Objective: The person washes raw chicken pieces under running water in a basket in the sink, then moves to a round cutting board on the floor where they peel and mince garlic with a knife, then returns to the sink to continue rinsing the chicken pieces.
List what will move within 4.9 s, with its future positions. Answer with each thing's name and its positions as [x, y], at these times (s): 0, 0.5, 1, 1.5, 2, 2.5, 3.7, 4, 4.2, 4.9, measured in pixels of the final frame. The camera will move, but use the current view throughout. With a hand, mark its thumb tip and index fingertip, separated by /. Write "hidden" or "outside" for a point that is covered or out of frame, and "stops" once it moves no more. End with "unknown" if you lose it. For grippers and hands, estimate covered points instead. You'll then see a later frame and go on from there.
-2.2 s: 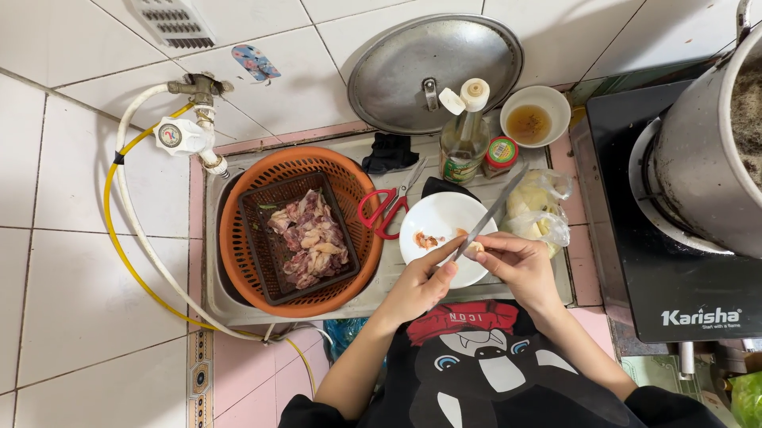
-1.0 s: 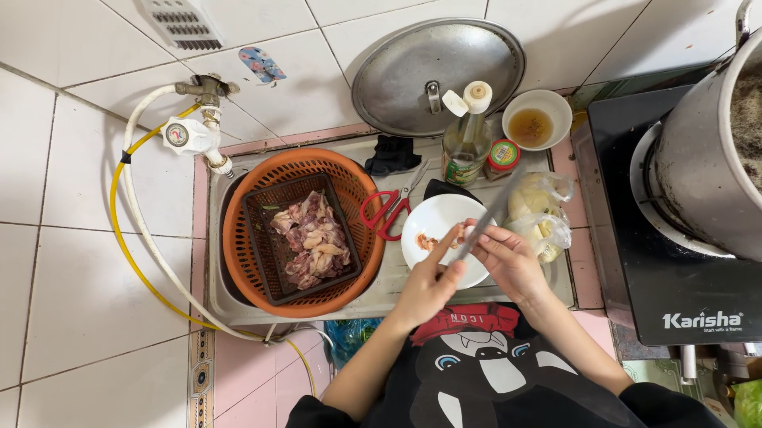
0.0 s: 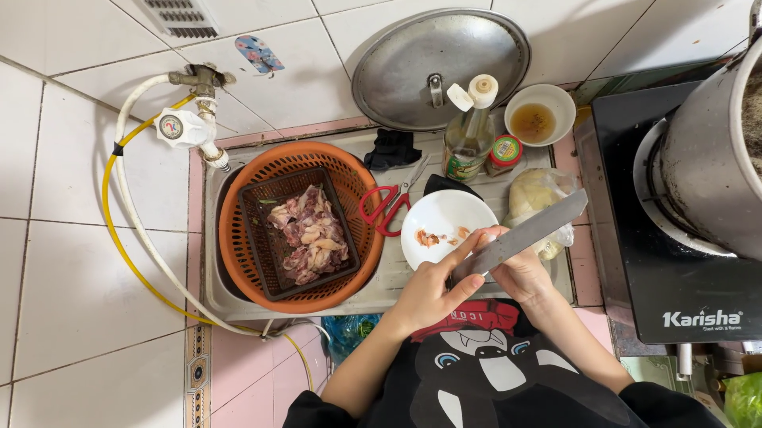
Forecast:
long knife with dark wooden handle: [502, 248] [480, 231] [486, 231] [489, 235] [467, 225] [446, 208] [441, 231] [422, 225] [427, 219] [403, 205]
garlic clove: [486, 241] [482, 239] [477, 236] [473, 234] [474, 232] [475, 233] [449, 256] [446, 244] [448, 247] [456, 234]
left hand: [482, 280]/[477, 230] [461, 264]/[465, 226] [464, 261]/[470, 227] [461, 262]/[457, 221] [451, 251]/[467, 227] [432, 236]/[453, 217] [423, 243]/[442, 249] [410, 241]/[438, 252] [426, 238]/[444, 235] [407, 249]/[407, 232]
right hand: [495, 245]/[484, 233] [496, 242]/[481, 228] [494, 242]/[483, 230] [485, 246]/[481, 213] [483, 235]/[478, 223] [486, 239]/[474, 221] [451, 266]/[445, 247] [459, 255]/[454, 245] [458, 239]/[455, 227] [466, 226]/[463, 210]

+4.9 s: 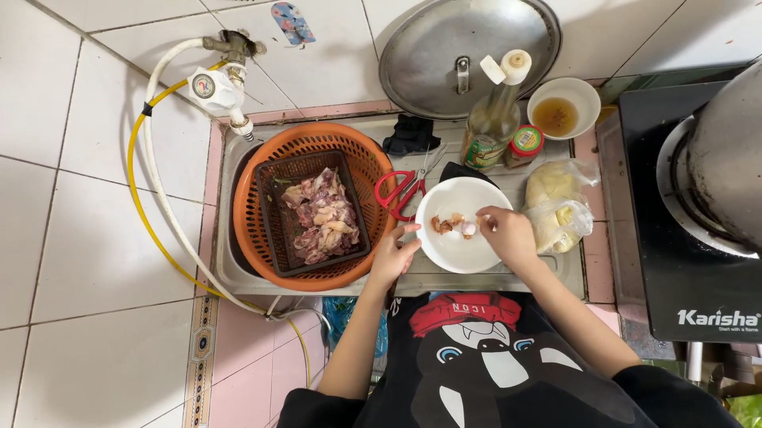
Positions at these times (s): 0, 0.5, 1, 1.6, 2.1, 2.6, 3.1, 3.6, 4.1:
long knife with dark wooden handle: [419, 196] [424, 208] [376, 195] [376, 157] [434, 258] [442, 247] [452, 254] [500, 296] [653, 397]
garlic clove: [469, 228] [483, 223] [496, 218] [485, 251] [490, 262] [485, 269] [508, 279] [530, 334] [591, 405]
shallow white bowl with peels: [463, 225] [469, 226] [428, 201] [416, 153] stops
left hand: [419, 240]/[420, 224] [427, 236]/[393, 204] [389, 222]/[351, 192] [388, 180]/[341, 161] [429, 277]/[412, 249] [428, 274]/[417, 245] [439, 275]/[433, 259] [482, 303]/[483, 288] [627, 407]/[620, 401]
right hand: [480, 221]/[478, 205] [461, 232]/[467, 225] [510, 215]/[501, 214] [495, 247]/[488, 245] [492, 266]/[491, 255] [488, 274]/[487, 264] [510, 281]/[508, 278] [532, 339]/[527, 330] [606, 423]/[585, 400]

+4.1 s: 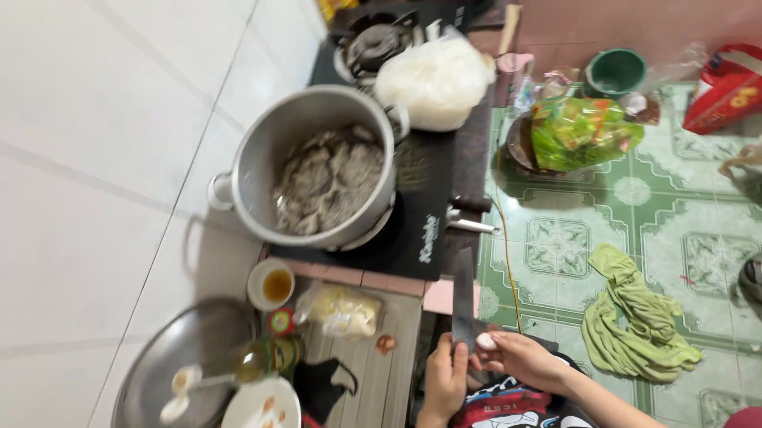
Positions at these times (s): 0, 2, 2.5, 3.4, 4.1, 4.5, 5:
long knife with dark wooden handle: [463, 315] [649, 107] [585, 121] [578, 109] [553, 138] [531, 139] [527, 128]
garlic clove: [486, 341] [651, 131] [591, 141] [572, 133] [558, 161] [560, 164] [555, 137]
green plastic bag of packets: [581, 131] [532, 77] [501, 93] [499, 115] stops
cleaver with orange-brown handle: hidden [558, 117] [558, 117] [552, 131] [534, 117] stops
left hand: [466, 342]/[468, 336] [527, 49]/[524, 43] [515, 93]/[512, 86] [542, 163]/[541, 152] [539, 144]/[541, 143] [537, 148]/[532, 144] [523, 136]/[521, 129]
right hand: [498, 335]/[483, 344] [650, 127]/[650, 127] [595, 138]/[592, 139] [575, 132]/[574, 131] [561, 158]/[556, 160] [562, 161]/[557, 163] [555, 139]/[555, 134]

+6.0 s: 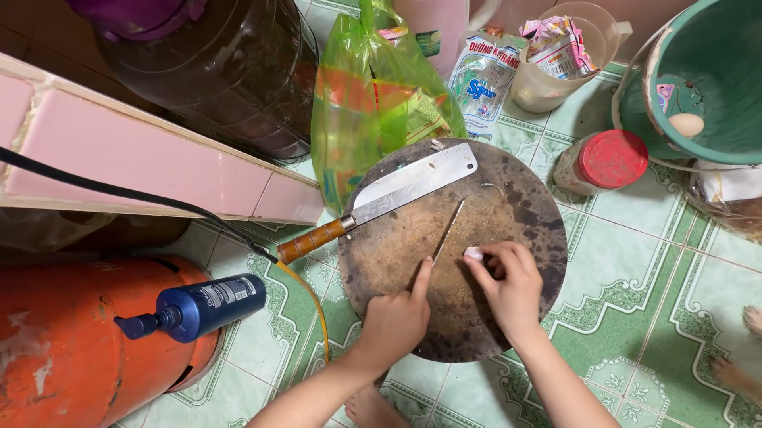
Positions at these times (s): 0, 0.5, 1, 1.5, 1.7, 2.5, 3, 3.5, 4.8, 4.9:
long knife with dark wooden handle: [438, 250] [464, 261] [467, 257] [469, 254] [465, 250] [468, 255] [472, 251] [475, 249] [475, 252] [471, 246]
left hand: [421, 300]/[424, 259] [432, 325]/[450, 279] [435, 330]/[451, 279] [439, 321]/[452, 273] [439, 317]/[451, 269] [443, 316]/[452, 267] [444, 315]/[456, 265] [446, 310]/[457, 261] stops

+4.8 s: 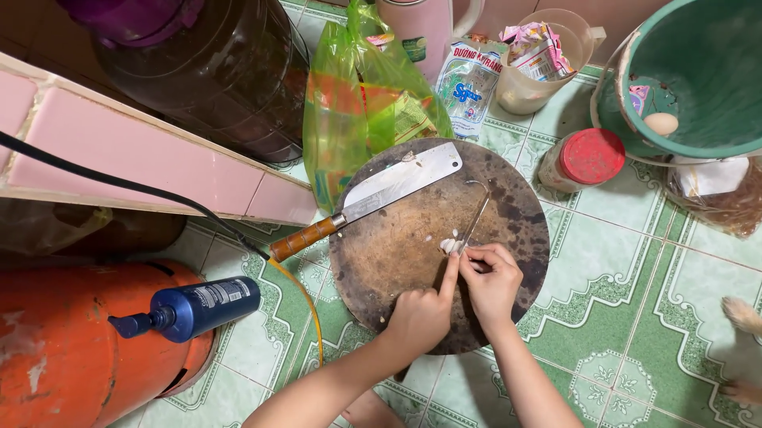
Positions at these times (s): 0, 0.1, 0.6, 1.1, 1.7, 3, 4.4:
left hand: [438, 299]/[449, 251] [439, 294]/[447, 247] [441, 300]/[440, 290] [441, 290]/[439, 280] [443, 285]/[441, 275] [441, 290]/[438, 277] [443, 283]/[442, 268]

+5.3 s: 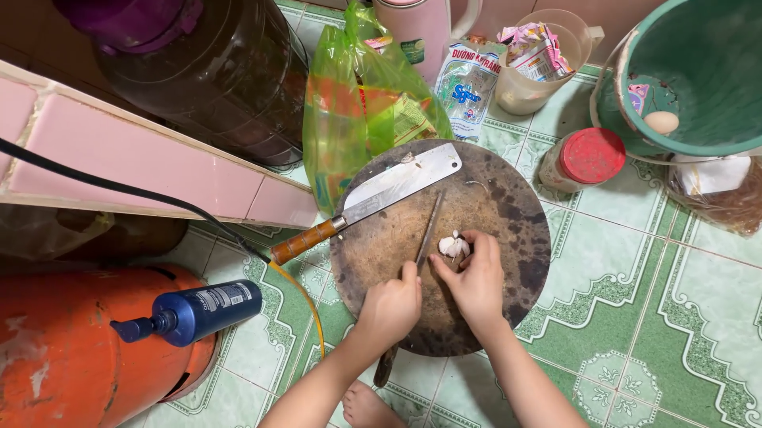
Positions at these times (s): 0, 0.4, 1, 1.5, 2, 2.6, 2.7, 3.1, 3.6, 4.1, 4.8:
long knife with dark wooden handle: [421, 256] [405, 256] [436, 258] [437, 259] [436, 257] [449, 256] [451, 245] stops
left hand: [418, 279]/[409, 278] [402, 280]/[393, 279] [428, 292]/[419, 291] [431, 295]/[423, 294] [431, 295]/[424, 293] [429, 294]/[431, 287] [433, 283]/[433, 277] [432, 290]/[431, 282] [432, 287]/[430, 277] [434, 277]/[429, 271] [432, 288]/[429, 279]
right hand: [437, 256]/[462, 238] [441, 245]/[454, 232] [451, 257]/[466, 229] [454, 260]/[461, 236] [455, 261]/[456, 246] [457, 256]/[460, 250] stops

